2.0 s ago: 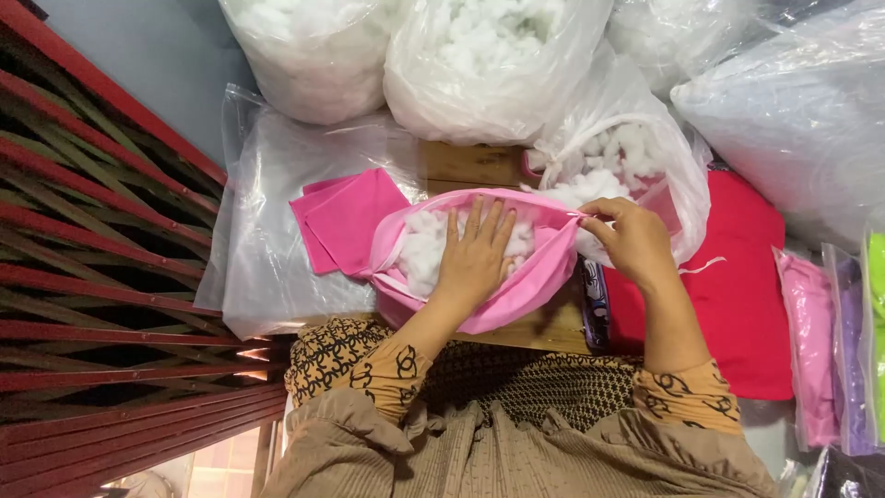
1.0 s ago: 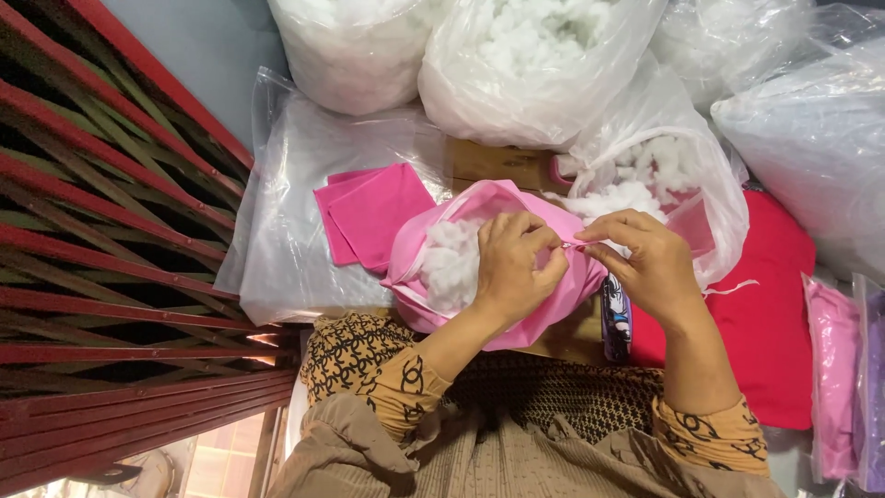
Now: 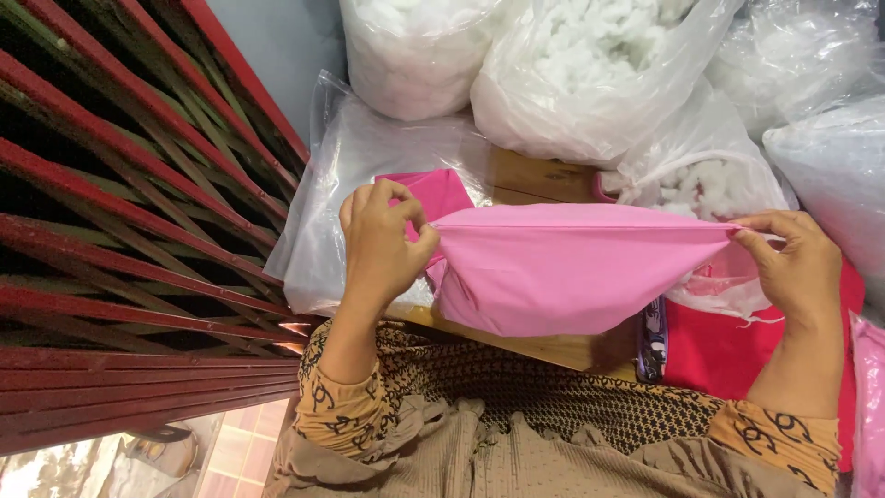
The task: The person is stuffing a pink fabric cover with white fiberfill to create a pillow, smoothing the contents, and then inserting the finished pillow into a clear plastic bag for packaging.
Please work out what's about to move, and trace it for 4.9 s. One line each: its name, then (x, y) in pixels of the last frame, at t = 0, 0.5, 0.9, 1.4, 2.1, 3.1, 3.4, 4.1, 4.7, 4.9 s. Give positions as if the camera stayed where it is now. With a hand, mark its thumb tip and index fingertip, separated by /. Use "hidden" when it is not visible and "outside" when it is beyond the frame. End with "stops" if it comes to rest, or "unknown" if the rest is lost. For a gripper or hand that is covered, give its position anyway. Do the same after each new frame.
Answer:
light pink pillow: (567, 266) (557, 275) (536, 260) (519, 277) (523, 268) (529, 252) (550, 217) (519, 261) (516, 259) (519, 251)
left hand: (425, 232)/(420, 236) (493, 313)/(457, 261) (427, 230)/(395, 207) (497, 279)/(485, 248) (511, 253)/(492, 224) (498, 333)/(517, 292) (454, 251)/(469, 206) (514, 260)/(504, 226) (518, 251)/(498, 231) (505, 222)/(490, 194)
right hand: (735, 232)/(736, 226) (690, 221)/(688, 221) (718, 147)/(734, 122) (521, 276)/(529, 254) (544, 252)/(544, 232) (596, 305)/(584, 284) (661, 239)/(655, 218) (544, 242)/(557, 230) (530, 247)/(532, 239) (523, 227)/(532, 199)

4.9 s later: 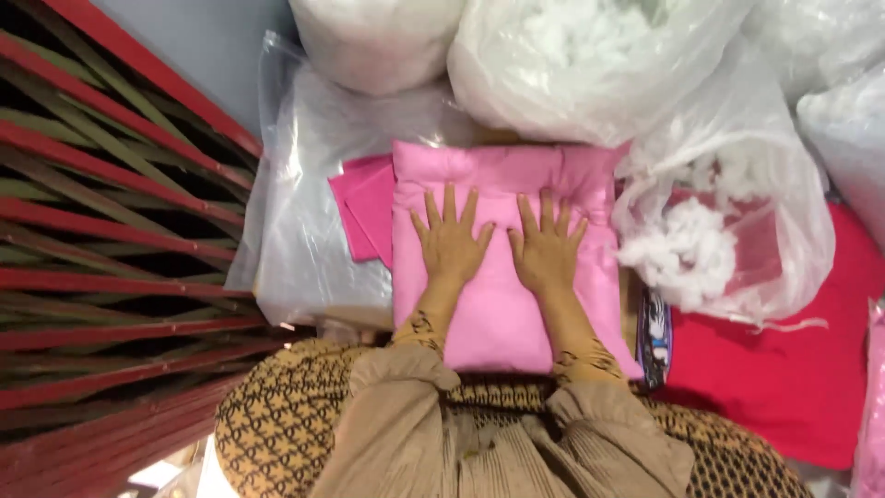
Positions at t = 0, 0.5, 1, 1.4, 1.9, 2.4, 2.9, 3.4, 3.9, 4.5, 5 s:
light pink pillow: (507, 257) (503, 259) (509, 270) (504, 256) (508, 260) (505, 257) (505, 244) (496, 273) (494, 259) (484, 256) (484, 256)
left hand: (491, 226)/(473, 193) (493, 231)/(469, 209) (495, 298)/(474, 267) (493, 211)/(474, 179) (502, 282)/(489, 248) (502, 282)/(484, 249) (471, 338)/(484, 290) (492, 291)/(478, 253) (489, 253)/(478, 219) (627, 268)/(637, 254) (631, 242)/(651, 197)
right hand: (512, 230)/(521, 197) (515, 228)/(523, 203) (515, 292)/(527, 263) (511, 212)/(524, 177) (517, 277)/(529, 246) (515, 286)/(521, 256) (541, 309)/(534, 280) (514, 294)/(513, 258) (498, 259)/(501, 226) (664, 301)/(668, 259) (718, 251)/(734, 208)

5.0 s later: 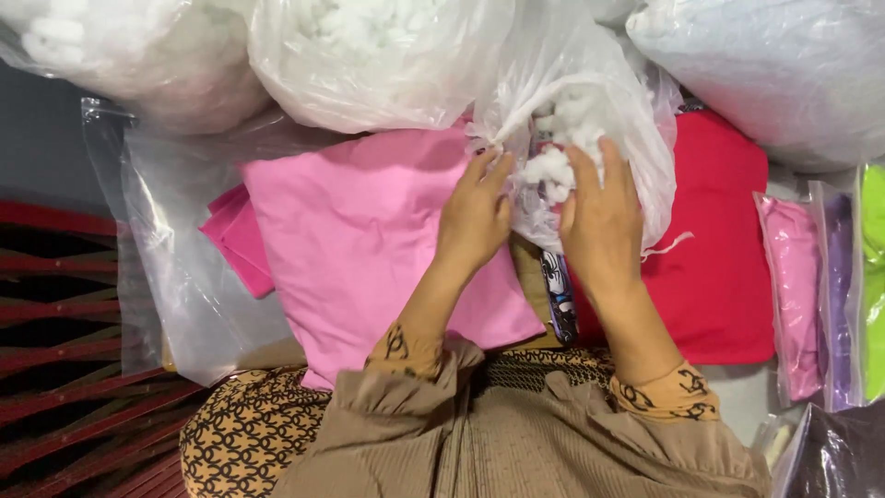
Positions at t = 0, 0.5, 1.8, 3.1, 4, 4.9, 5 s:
light pink pillow: (387, 252) (390, 252) (645, 236) (693, 208) stops
folded magenta cloth: (238, 238) (238, 238) (238, 238) (238, 238) (377, 212) (430, 265) (425, 248)
clear plastic packaging bag: (221, 252) (221, 252) (221, 252) (255, 254) (258, 276) (314, 268) (296, 285)
small white bag of fiberfill: (578, 145) (538, 134) stops
left hand: (504, 204)/(509, 155) (338, 252)/(293, 230) (641, 265)/(639, 212) (301, 299)/(285, 273) (371, 354)/(359, 302) (248, 303)/(221, 301) (278, 300)/(241, 281)
right hand: (579, 193)/(575, 148) (441, 252)/(468, 219) (748, 231)/(785, 203) (372, 298)/(358, 260) (425, 215)/(418, 204) (441, 255)/(435, 228) (444, 245)/(437, 213)

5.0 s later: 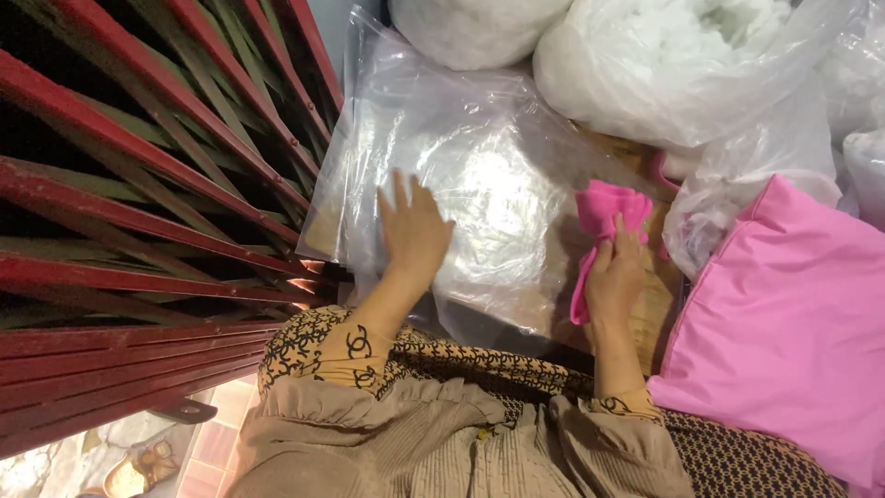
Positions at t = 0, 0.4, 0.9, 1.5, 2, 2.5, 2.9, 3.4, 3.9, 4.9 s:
folded magenta cloth: (608, 235) (552, 247) (519, 230) (515, 177) (499, 125) (466, 113) (480, 133) (589, 169) (610, 257) (608, 290)
clear plastic packaging bag: (491, 214) (489, 205) (491, 190) (481, 177) (473, 156) (468, 153) (477, 148) (483, 172) (498, 198) (485, 239)
left hand: (452, 223)/(423, 192) (482, 286)/(472, 258) (474, 277)/(465, 224) (478, 299)/(467, 250) (480, 277)/(471, 223) (489, 289)/(470, 242) (481, 261)/(467, 213) (485, 260)/(470, 212) (484, 236)/(468, 200) (491, 246)/(468, 238)
right hand: (604, 243)/(618, 211) (528, 239)/(528, 213) (493, 230)/(488, 201) (498, 176)/(495, 166) (479, 130)/(472, 115) (448, 118)/(439, 99) (460, 136)/(451, 110) (576, 161)/(580, 136) (599, 248)/(607, 223) (604, 295)/(609, 258)

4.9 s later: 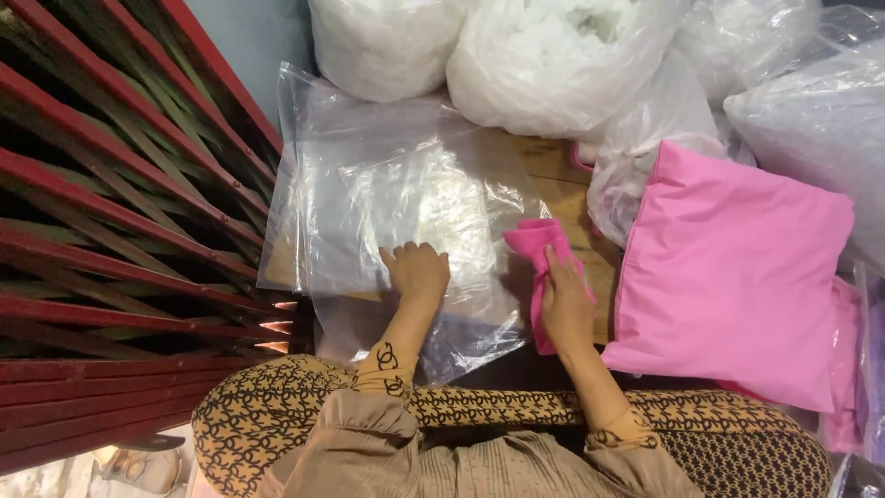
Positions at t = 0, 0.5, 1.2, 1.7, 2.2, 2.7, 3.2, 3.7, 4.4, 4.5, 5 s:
folded magenta cloth: (549, 274) (517, 216) (451, 263) (481, 282) (599, 273) (502, 288) (510, 275) (531, 255) (515, 267) (568, 245) (536, 204)
clear plastic packaging bag: (422, 242) (422, 221) (420, 210) (422, 207) (422, 214) (435, 223) (434, 223) (440, 229) (434, 228) (430, 225) (408, 215)
left hand: (444, 256)/(423, 253) (456, 206)/(437, 187) (418, 233)/(399, 210) (441, 236)/(414, 214) (532, 289)/(492, 240) (493, 316)/(450, 266) (456, 331)/(453, 264) (506, 303)/(474, 264) (485, 317)/(444, 261) (483, 315)/(442, 258) (440, 264)/(410, 239)
right hand: (547, 279)/(545, 245) (509, 222)/(501, 191) (442, 264)/(440, 235) (464, 293)/(463, 256) (608, 272)/(609, 246) (480, 294)/(468, 265) (494, 286)/(482, 261) (511, 259)/(521, 227) (507, 262)/(497, 234) (564, 249)/(565, 221) (533, 201)/(532, 187)

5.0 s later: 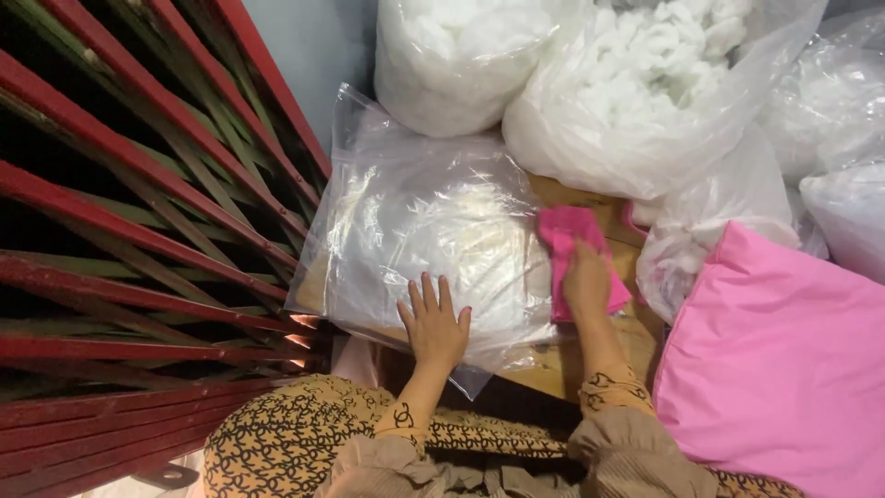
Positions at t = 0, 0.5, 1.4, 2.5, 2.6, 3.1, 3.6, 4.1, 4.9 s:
folded magenta cloth: (578, 260) (539, 221) (510, 300) (544, 299) (576, 288) (546, 229) (477, 195) (475, 192) (491, 233)
clear plastic packaging bag: (442, 256) (453, 255) (473, 278) (481, 288) (479, 286) (477, 273) (470, 263) (476, 260) (466, 277)
left hand: (470, 311)/(441, 280) (471, 311)/(443, 281) (421, 223)/(426, 224) (513, 332)/(484, 290) (514, 335)/(482, 293) (516, 314)/(481, 274) (513, 316)/(483, 267) (517, 313)/(486, 266) (460, 235)/(459, 205)
right hand: (575, 255)/(574, 240) (539, 221)/(536, 199) (598, 321)/(602, 313) (509, 308)/(515, 278) (549, 284)/(550, 261) (542, 230)/(528, 221) (478, 200)/(455, 184) (469, 190)/(454, 171) (472, 237)/(469, 210)

